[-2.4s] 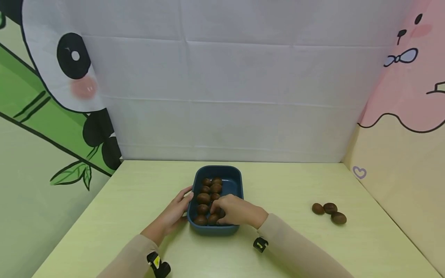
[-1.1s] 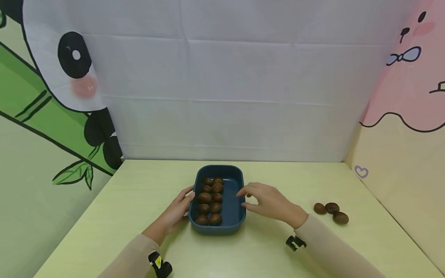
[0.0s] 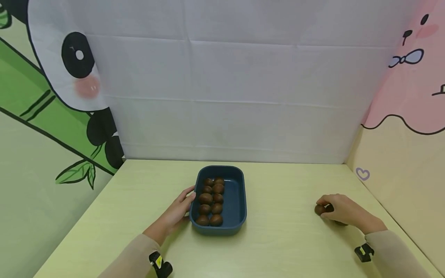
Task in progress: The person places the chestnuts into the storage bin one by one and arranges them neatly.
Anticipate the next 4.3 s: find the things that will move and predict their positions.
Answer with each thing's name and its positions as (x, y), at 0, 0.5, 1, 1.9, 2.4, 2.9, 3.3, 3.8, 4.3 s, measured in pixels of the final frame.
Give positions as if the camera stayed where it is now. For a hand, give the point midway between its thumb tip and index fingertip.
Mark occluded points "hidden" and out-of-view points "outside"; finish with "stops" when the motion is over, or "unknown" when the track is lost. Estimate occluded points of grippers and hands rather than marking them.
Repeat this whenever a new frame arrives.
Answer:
brown chestnut: (320, 209) (319, 208) (307, 204) (253, 201) (232, 209) (229, 221) stops
right hand: (311, 210) (309, 209) (297, 205) (245, 203) (223, 211) (224, 219) (223, 219) (227, 209) (245, 207)

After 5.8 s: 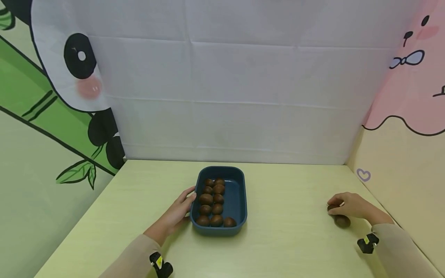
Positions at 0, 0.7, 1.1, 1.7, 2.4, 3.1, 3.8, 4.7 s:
brown chestnut: (333, 209) (315, 198) (294, 194) (255, 192) (231, 201) (230, 208) stops
right hand: (321, 207) (302, 200) (281, 196) (244, 195) (220, 206) (220, 211) (223, 206) (274, 205)

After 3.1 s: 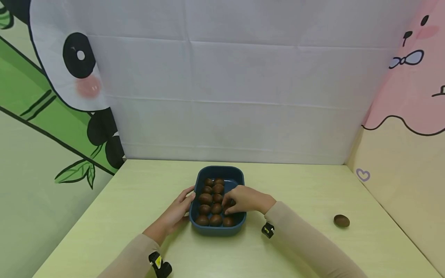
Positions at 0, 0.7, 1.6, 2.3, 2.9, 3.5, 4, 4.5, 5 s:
brown chestnut: (341, 221) (341, 221) (341, 221) (341, 221) (339, 219) (319, 209) (288, 198) (258, 190) (236, 188)
right hand: (219, 210) (222, 205) (274, 205) (321, 213) (324, 218) (305, 211) (276, 199) (246, 194) (224, 193)

